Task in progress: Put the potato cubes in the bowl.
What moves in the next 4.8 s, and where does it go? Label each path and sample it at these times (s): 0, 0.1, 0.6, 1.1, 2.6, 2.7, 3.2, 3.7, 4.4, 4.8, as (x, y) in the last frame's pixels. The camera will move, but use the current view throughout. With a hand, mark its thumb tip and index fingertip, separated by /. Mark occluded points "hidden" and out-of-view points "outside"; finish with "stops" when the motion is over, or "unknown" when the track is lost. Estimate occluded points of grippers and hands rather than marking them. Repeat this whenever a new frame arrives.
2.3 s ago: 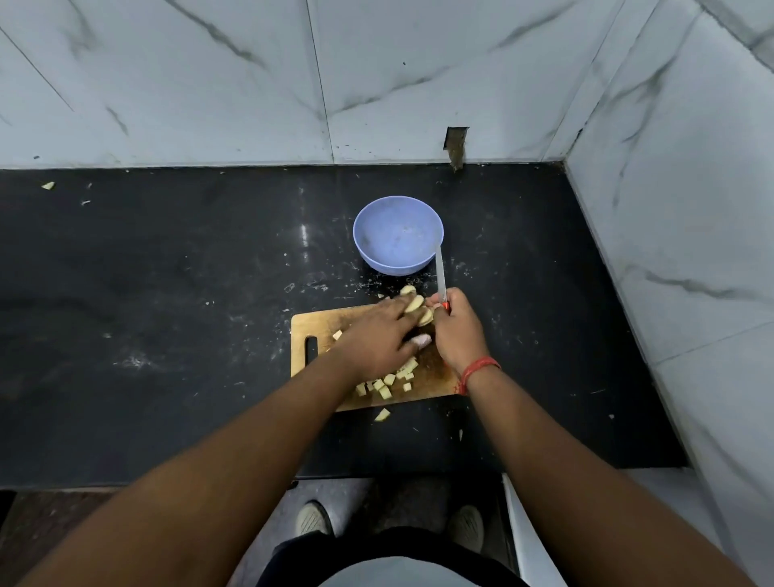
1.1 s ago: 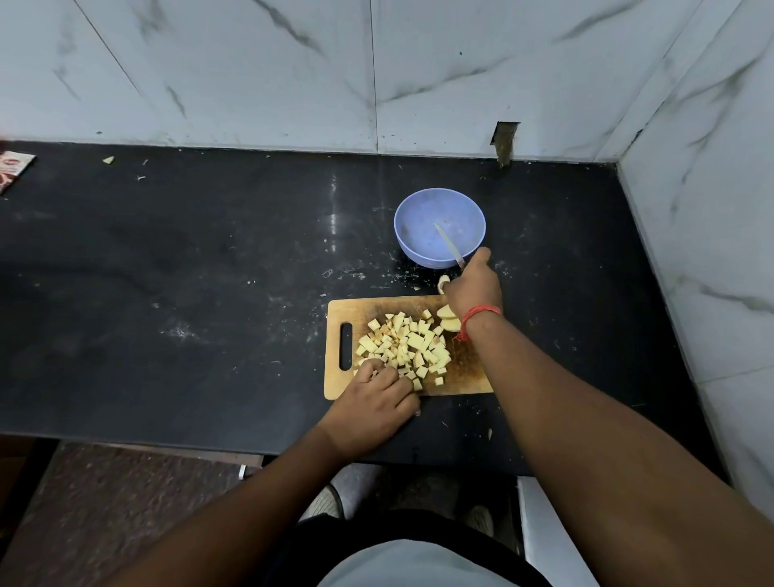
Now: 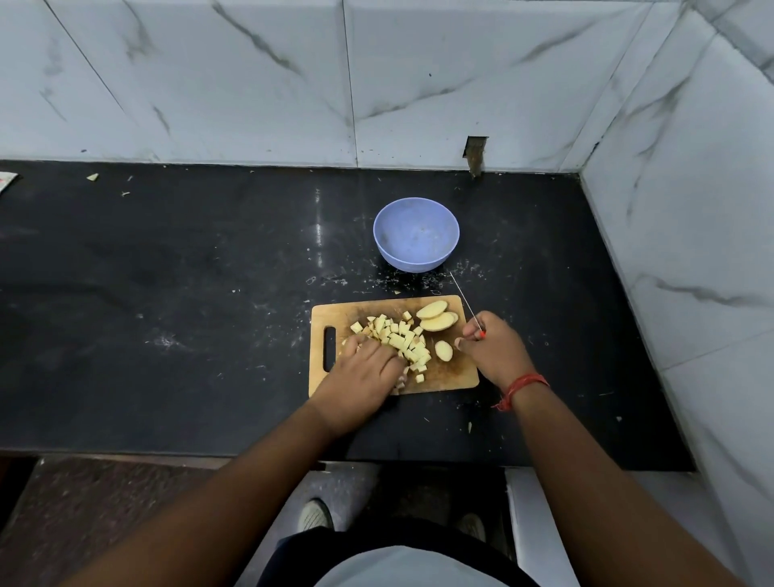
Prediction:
knife with red handle: (472, 315) (472, 315) (475, 311) (489, 315) (469, 330) (474, 333) (463, 369) (460, 371) (463, 378) (454, 371)
pile of potato cubes: (397, 344) (398, 350) (395, 353) (388, 350) (373, 344) stops
left hand: (395, 367)/(395, 362) (389, 345)/(385, 339) (392, 313)/(387, 305) (401, 276)/(391, 277) (439, 376)/(433, 362) (437, 389)/(435, 363) (437, 395)/(441, 357) stops
right hand: (462, 341)/(468, 337) (461, 342)/(466, 338) (458, 331)/(463, 332) (467, 332)/(473, 334) (465, 343)/(459, 340) (472, 345)/(462, 347) (471, 389)/(470, 387) (467, 404)/(467, 386) (471, 408)/(471, 398) (468, 402)/(466, 388)

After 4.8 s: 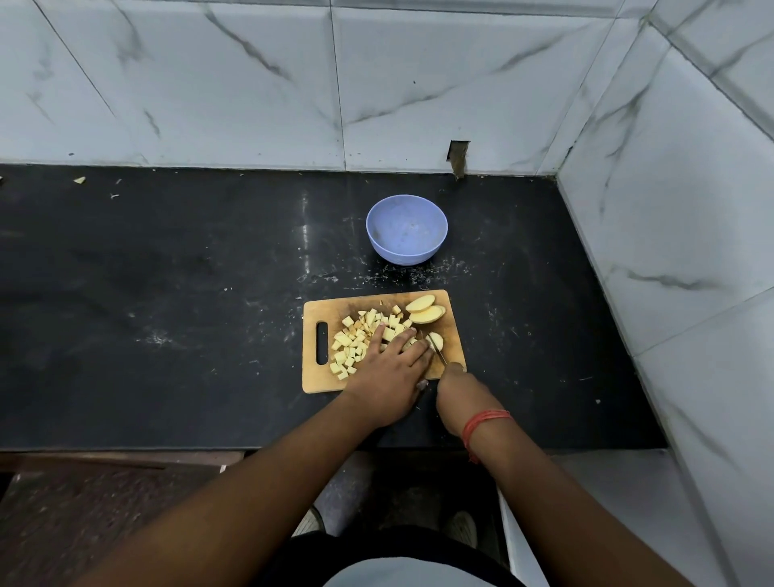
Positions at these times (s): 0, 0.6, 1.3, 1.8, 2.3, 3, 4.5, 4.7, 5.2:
knife with red handle: (443, 361) (465, 369) (439, 316) (452, 360) (445, 360) (443, 366) (472, 310) (450, 297) (476, 308)
oval potato slice: (428, 315) (428, 315) (428, 315) (428, 315) (428, 315) (428, 315) (428, 315) (432, 310) (463, 338)
left hand: (425, 379)/(429, 344) (428, 379)/(430, 343) (427, 380)/(429, 342) (428, 378)/(428, 343) (429, 378)/(428, 342) (430, 372)/(429, 338) (429, 320)/(427, 307) (423, 314)/(418, 300) (463, 362)/(465, 339)
right hand: (456, 389)/(454, 376) (464, 388)/(463, 394) (445, 338)/(435, 335) (460, 385)/(457, 381) (450, 399)/(452, 378) (457, 412)/(455, 388) (462, 331)/(456, 333) (434, 311)/(443, 312) (465, 309)/(463, 328)

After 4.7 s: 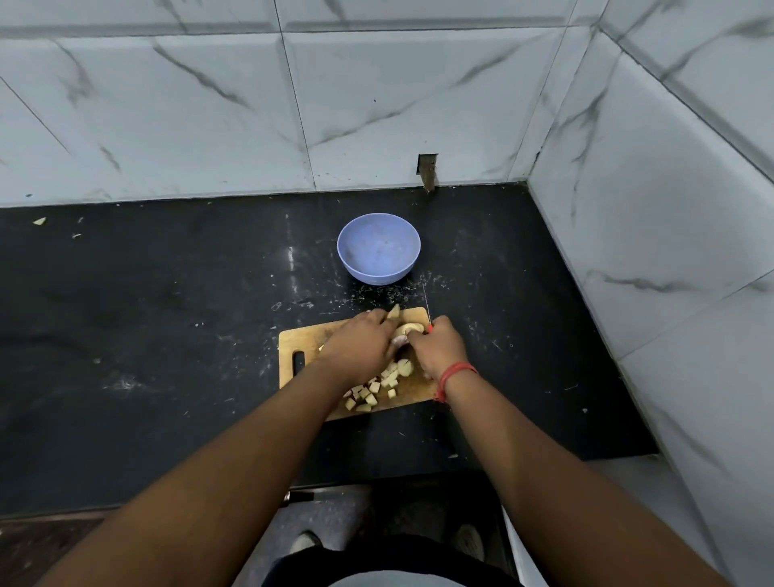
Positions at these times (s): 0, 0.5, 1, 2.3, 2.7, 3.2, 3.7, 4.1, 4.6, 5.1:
knife with red handle: (428, 315) (454, 325) (419, 325) (433, 376) (441, 402) (432, 381) (436, 407) (428, 387) (424, 380) (454, 364)
oval potato slice: (411, 329) (445, 355) (420, 364) stops
thick oval potato slice: (393, 313) (405, 329) stops
left hand: (401, 335)/(396, 320) (443, 383)/(445, 358) (404, 405)/(408, 378) (419, 404)/(420, 368) (419, 402)/(421, 367) (413, 402)/(415, 368) (412, 402)/(415, 368) (411, 399)/(414, 367) (408, 399)/(413, 367) (412, 393)/(409, 365)
right hand: (412, 331)/(421, 331) (443, 327)/(444, 346) (415, 344)/(425, 346) (440, 399)/(443, 414) (456, 460)/(457, 436) (443, 436)/(447, 405) (441, 453)/(447, 434) (438, 432)/(442, 408) (421, 413)/(431, 396) (455, 386)/(453, 394)

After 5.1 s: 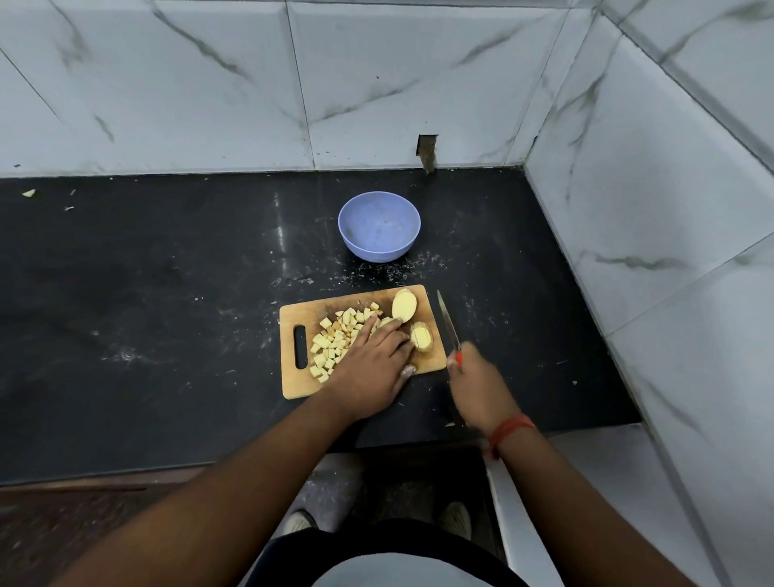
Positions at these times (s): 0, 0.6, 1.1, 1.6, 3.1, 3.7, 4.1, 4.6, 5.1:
knife with red handle: (453, 336) (435, 326) (440, 321) (437, 354) (440, 384) (425, 362) (434, 383) (470, 366) (479, 331)
left hand: (412, 364)/(408, 340) (407, 348)/(410, 335) (409, 367)/(411, 341) (411, 378)/(414, 347) (408, 373)/(412, 343) (404, 375)/(410, 344) (404, 377)/(407, 349) (429, 384)/(436, 354) (422, 386)/(425, 340)
right hand: (454, 357)/(452, 364) (433, 343)/(434, 343) (437, 336)/(436, 334) (446, 388)/(452, 373) (447, 423)/(448, 411) (439, 421)/(440, 380) (412, 443)/(428, 431) (464, 385)/(463, 394) (464, 348)/(458, 350)

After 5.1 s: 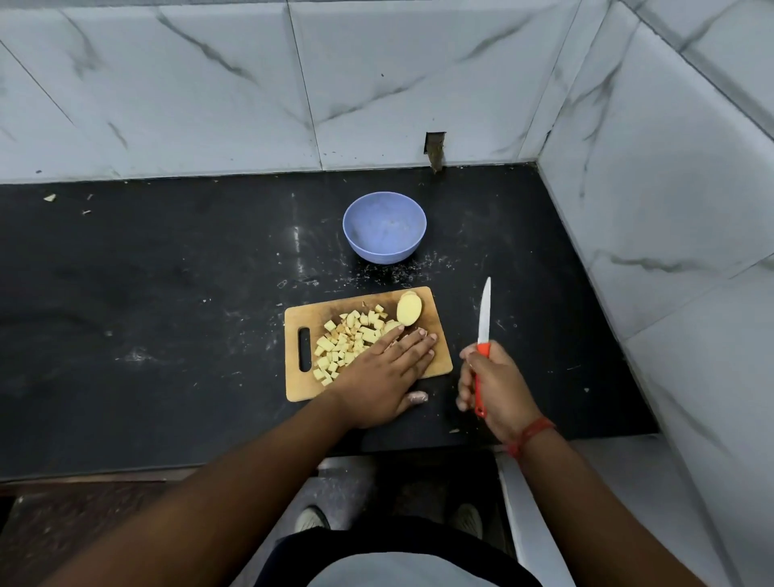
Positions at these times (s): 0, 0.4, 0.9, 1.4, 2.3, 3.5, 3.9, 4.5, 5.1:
knife with red handle: (484, 336) (426, 308) (414, 304) (412, 288) (440, 304) (458, 324) (447, 337) (441, 337) (444, 349)
pile of potato cubes: (353, 340) (371, 343) (373, 340) (381, 351) (346, 334) stops
thick oval potato slice: (409, 309) (409, 309) (394, 305) (393, 302) (427, 319) (431, 326) stops
left hand: (426, 392)/(430, 344) (349, 343)/(329, 311) (362, 331)/(349, 303) (384, 332)/(381, 311) (419, 375)/(420, 344) (435, 356)/(432, 330) (424, 368)/(428, 337) (426, 366)/(428, 332) (420, 365)/(421, 334)
right hand: (468, 354)/(462, 356) (422, 327)/(420, 305) (411, 326)/(410, 295) (393, 309)/(403, 302) (426, 325)/(434, 320) (462, 348)/(454, 345) (461, 370)/(456, 351) (443, 388)/(460, 356) (458, 382)/(458, 366)

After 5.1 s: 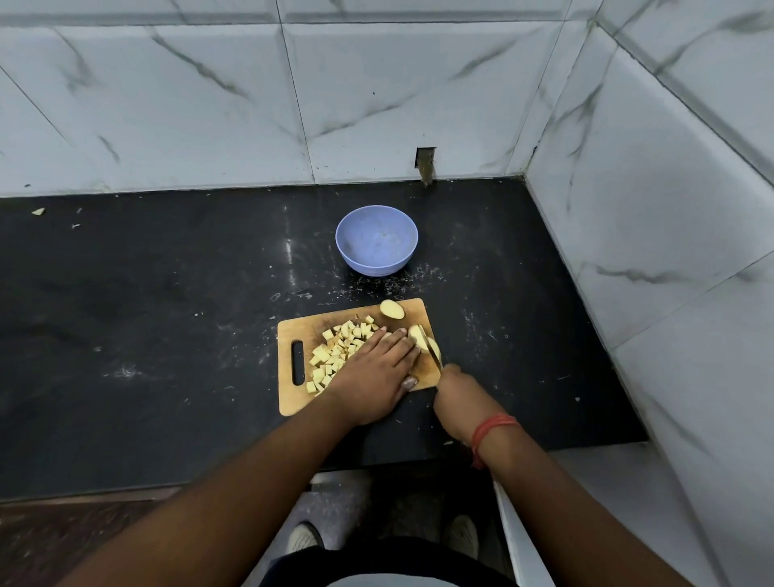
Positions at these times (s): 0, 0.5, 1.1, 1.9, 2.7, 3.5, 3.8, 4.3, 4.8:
knife with red handle: (437, 361) (430, 355) (444, 334) (425, 316) (416, 301) (414, 306) (408, 309) (411, 305) (416, 307)
left hand: (413, 376)/(414, 345) (413, 377)/(414, 345) (418, 361)/(414, 338) (415, 362)/(417, 339) (413, 364)/(416, 337) (412, 365)/(414, 334) (412, 364)/(412, 331) (410, 361)/(411, 330) (408, 356)/(408, 333)
right hand: (451, 393)/(451, 378) (432, 384)/(441, 372) (437, 359)/(448, 354) (444, 338)/(436, 338) (434, 324)/(430, 327) (432, 330)/(420, 321) (427, 333)/(419, 318) (427, 330)/(422, 314) (436, 334)/(421, 315)

